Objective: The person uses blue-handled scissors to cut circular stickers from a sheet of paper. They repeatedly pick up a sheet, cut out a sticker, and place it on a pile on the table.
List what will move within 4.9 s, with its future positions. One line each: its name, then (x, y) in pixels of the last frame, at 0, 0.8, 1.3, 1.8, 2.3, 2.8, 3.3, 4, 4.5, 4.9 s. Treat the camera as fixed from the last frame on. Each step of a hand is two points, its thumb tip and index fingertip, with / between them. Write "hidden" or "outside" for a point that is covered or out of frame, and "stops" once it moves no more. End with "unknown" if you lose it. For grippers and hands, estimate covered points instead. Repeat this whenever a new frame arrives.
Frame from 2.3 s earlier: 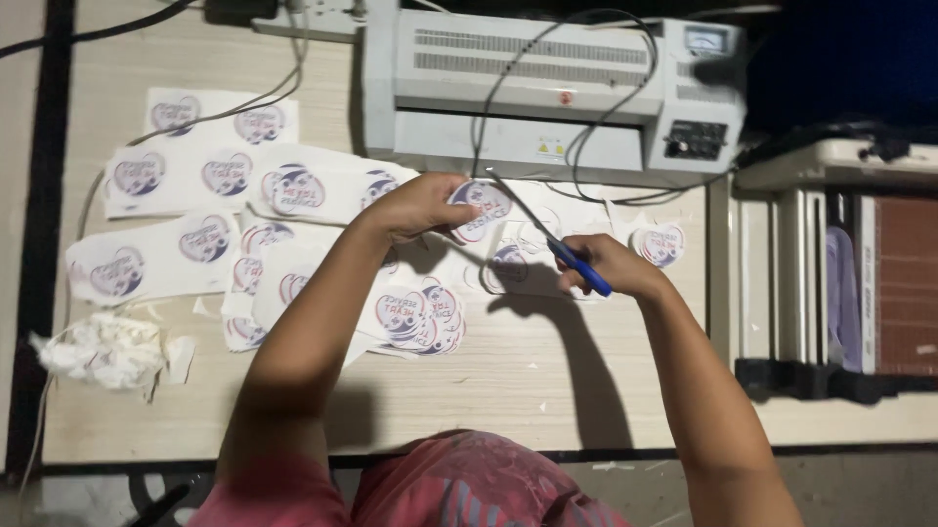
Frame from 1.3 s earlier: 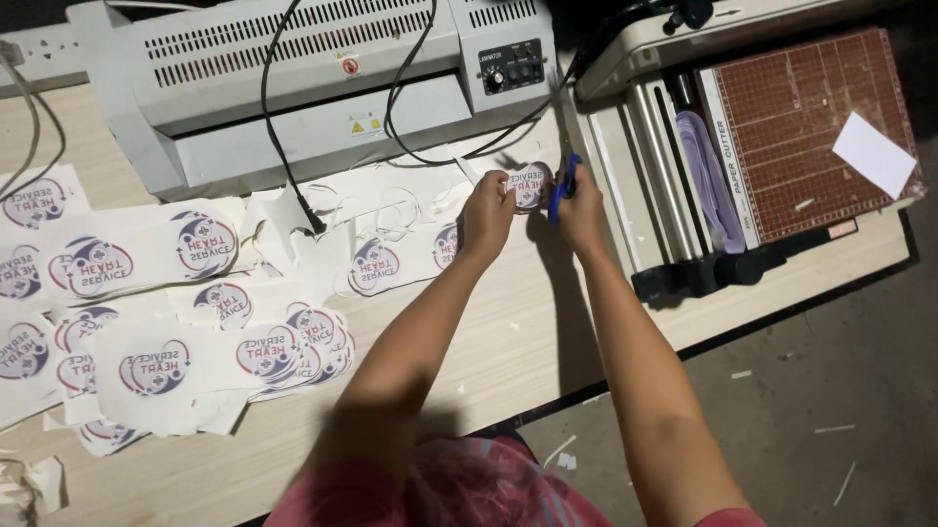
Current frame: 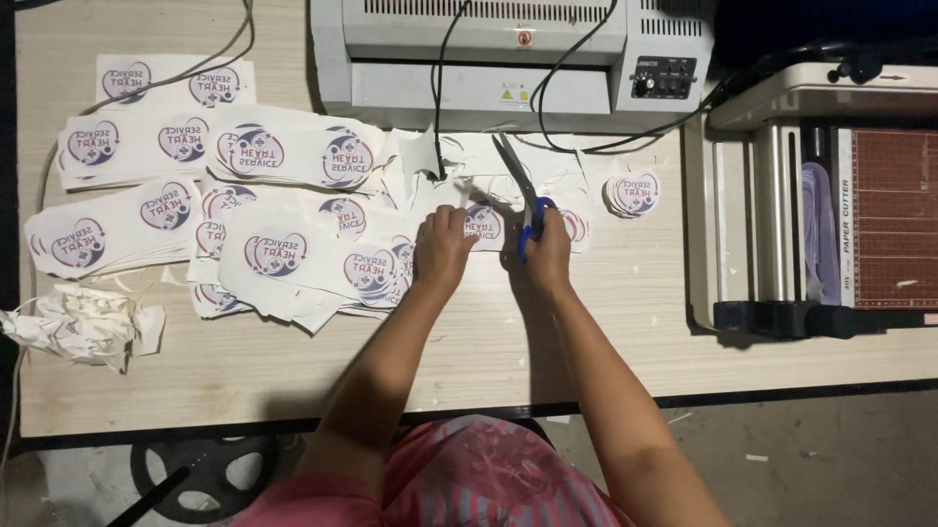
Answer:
blue-handled scissors: (532, 205) (532, 202) (588, 206) (583, 165) (634, 166) (496, 243) stops
white paper strip with heart logos: (514, 228) (514, 227) (506, 191) (490, 162) (507, 154) (520, 129) (531, 130) (530, 118) (532, 123) (528, 137)
left hand: (477, 240)/(466, 212) (463, 230)/(470, 220) (464, 217)/(463, 214) (474, 200)/(475, 196) (443, 176)/(444, 173) (455, 177)/(454, 175) (468, 186)/(467, 183) (472, 192)/(468, 186) (467, 184)/(464, 175) (450, 177)/(451, 165)
right hand: (525, 226)/(538, 220) (529, 229)/(538, 217) (549, 207)/(565, 207) (546, 197)/(556, 187) (598, 174)/(611, 162) (505, 303)/(469, 265) (508, 294)/(469, 262) (506, 298)/(459, 253) (494, 285)/(474, 266) (482, 283)/(486, 275)

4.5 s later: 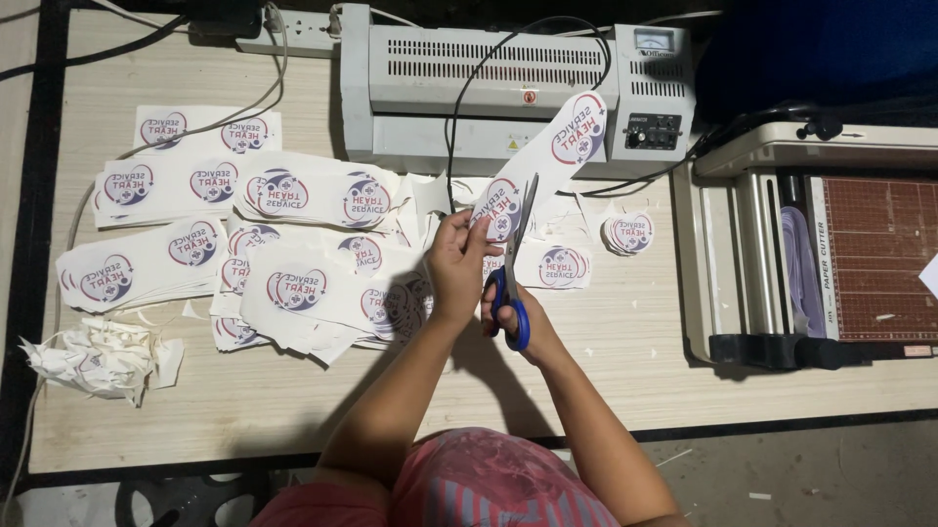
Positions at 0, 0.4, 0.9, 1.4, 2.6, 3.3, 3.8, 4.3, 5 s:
blue-handled scissors: (510, 268) (510, 273) (519, 275) (520, 275) (517, 283) (517, 284) (515, 276) (513, 275) (537, 270)
white paper strip with heart logos: (539, 170) (536, 182) (543, 206) (542, 224) hidden hidden hidden hidden hidden
round heart-logo sticker: hidden hidden hidden hidden (466, 222) (466, 211) (482, 220) (490, 228) (491, 227)
left hand: (485, 222)/(481, 214) (469, 216)/(469, 206) (477, 220)/(480, 212) (476, 223)/(481, 218) (462, 196)/(457, 190) (465, 192)/(447, 163) (483, 229)/(483, 226) stops
right hand: (510, 313)/(488, 297) (496, 313)/(498, 307) (512, 313)/(506, 304) (519, 315)/(509, 304) (513, 326)/(515, 314) (514, 330)/(517, 317) (528, 320)/(511, 312) (531, 318)/(505, 316) (527, 300)/(513, 289)

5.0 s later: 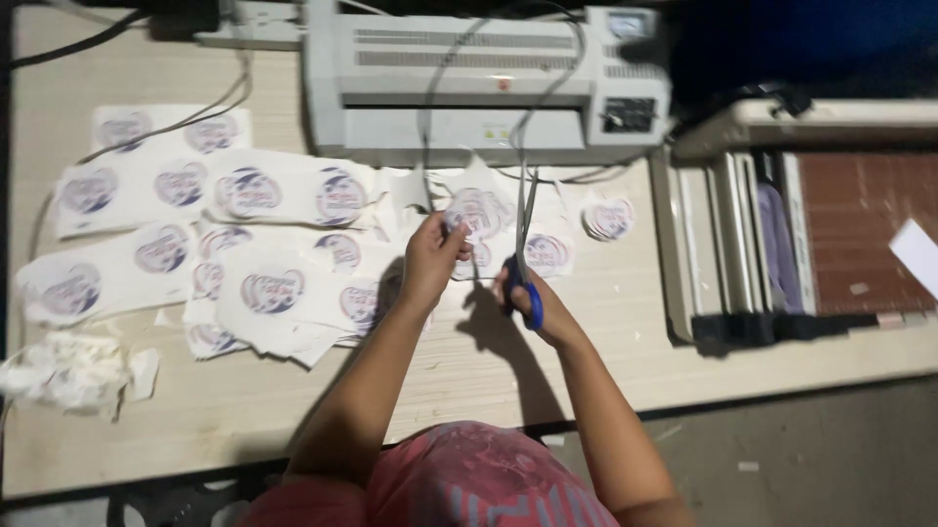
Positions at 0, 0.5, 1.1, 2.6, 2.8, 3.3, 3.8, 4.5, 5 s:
blue-handled scissors: (520, 261) (640, 243) (650, 199) (578, 208) (581, 197) (520, 288) (508, 283) (508, 277) (515, 279)
white paper strip with heart logos: hidden (489, 197) (489, 197) (500, 208) (507, 228) (484, 165) (495, 164) stops
round heart-logo sticker: (472, 220) (587, 259) (618, 213) stops
left hand: (467, 228)/(471, 222) (580, 256)/(574, 240) (607, 212)/(608, 200) (484, 223)/(477, 210) (473, 228)/(467, 218) (457, 211)/(455, 220) (464, 208)/(464, 215) stops
right hand: (511, 291)/(497, 281) (604, 257)/(616, 257) (637, 217)/(645, 210) (540, 228)/(554, 219) (552, 222)/(563, 213) (529, 326)/(499, 296) (531, 344)/(482, 310) (517, 327)/(493, 305) (511, 326)/(504, 302)

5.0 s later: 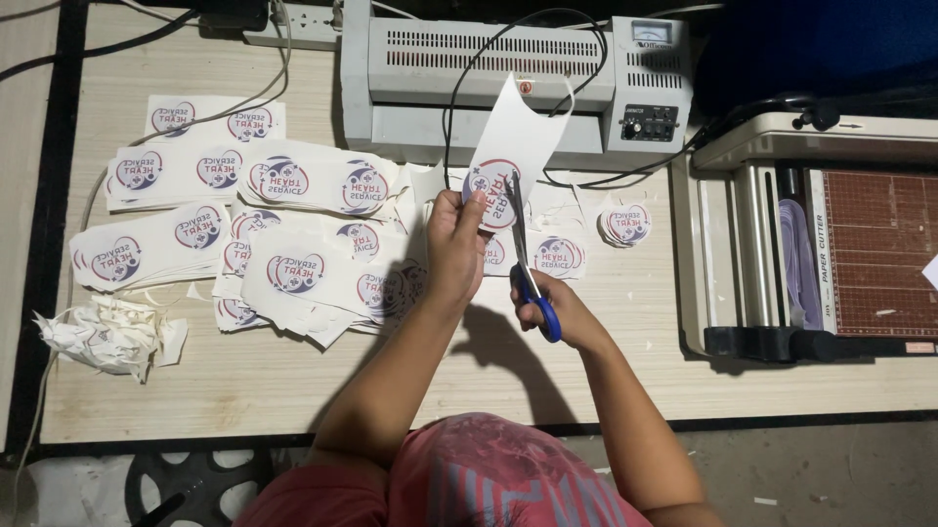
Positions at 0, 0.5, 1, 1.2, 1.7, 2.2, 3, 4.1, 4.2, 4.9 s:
blue-handled scissors: (525, 271) (526, 263) (527, 265) (528, 266) (534, 273) (524, 275) (510, 279) (501, 275) (506, 273) (514, 267)
white paper strip with heart logos: (511, 158) (521, 166) (527, 174) (527, 180) (529, 188) (526, 195) (518, 219) (498, 230) (505, 226) (517, 211)
left hand: (476, 194)/(476, 202) (493, 205)/(494, 208) (503, 216)/(501, 224) (507, 221)/(504, 237) (499, 226)/(497, 231) (483, 230)/(481, 228) (459, 224)/(464, 222) (439, 217)/(443, 210) (438, 211)/(436, 198) (467, 227)/(471, 221)
right hand: (518, 314)/(514, 295) (533, 311)/(510, 302) (539, 310)/(505, 303) (550, 310)/(505, 303) (533, 317)/(521, 306) (528, 318)/(512, 301) (510, 326)/(509, 311) (496, 321)/(508, 310) (498, 317)/(508, 307) (511, 309)/(512, 300)

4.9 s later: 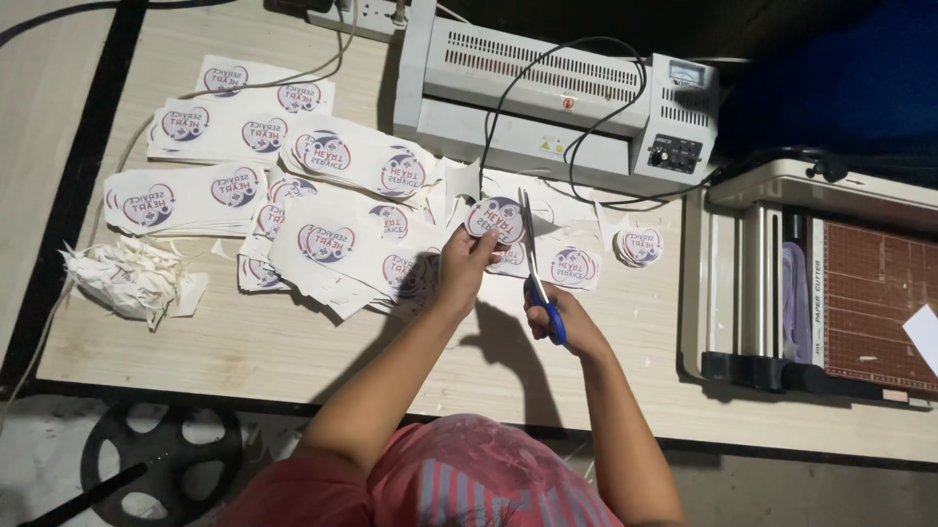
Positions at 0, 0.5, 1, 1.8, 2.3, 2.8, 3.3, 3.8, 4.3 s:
blue-handled scissors: (535, 274) (596, 276) (691, 242) (665, 247) (535, 262) (534, 258) (532, 255) (580, 245) (586, 233)
round heart-logo sticker: (495, 222) (526, 271) (636, 251) (630, 242) stops
white paper strip with heart logos: (541, 263) (541, 263) (541, 263) (541, 263) (541, 263) (541, 263) (523, 252) (517, 234) (550, 210)
left hand: (495, 231)/(498, 227) (532, 259)/(539, 252) (649, 239)/(650, 228) (577, 240)/(578, 231) (492, 231)/(483, 211) (486, 248)/(480, 230) (473, 246)/(472, 242) (467, 230)/(467, 228) (496, 236)/(493, 231)
right hand: (530, 312)/(527, 306) (562, 302)/(572, 287) (661, 250)/(672, 253) (653, 254)/(658, 247) (544, 268)/(547, 250) (542, 271)/(547, 254) (536, 272)/(540, 260) (546, 255)/(558, 246) (552, 239)/(561, 237)

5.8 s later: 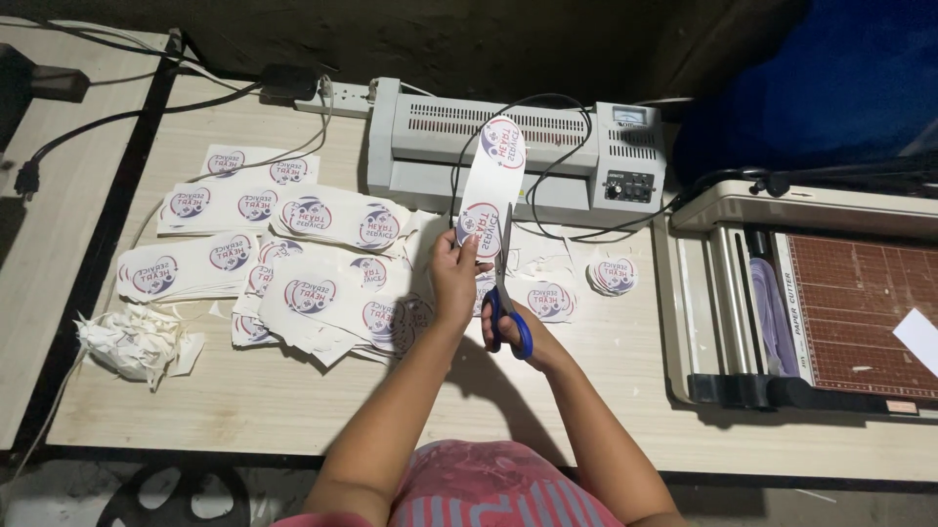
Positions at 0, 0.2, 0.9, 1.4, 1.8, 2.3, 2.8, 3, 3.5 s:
blue-handled scissors: (500, 284) (505, 290) (486, 294) (490, 293) (498, 299) (509, 302) (510, 298) (513, 300) (514, 291)
white paper strip with heart logos: (491, 187) (492, 192) (484, 214) (495, 225) (510, 233) (520, 245) (522, 259) (516, 266) (507, 247)
left hand: (472, 237)/(471, 232) (471, 239)/(469, 235) (478, 261)/(475, 261) (478, 269)/(477, 269) (470, 262)/(471, 269) (462, 256)/(467, 262) (463, 253)/(465, 249) (458, 251)/(458, 246) (457, 261)/(447, 244)
right hand: (508, 322)/(484, 317) (508, 324)/(498, 321) (495, 324)/(470, 332) (494, 320)/(473, 324) (493, 328)/(489, 328) (503, 336)/(507, 333) (512, 334)/(511, 331) (516, 338)/(519, 334) (519, 327)/(520, 324)

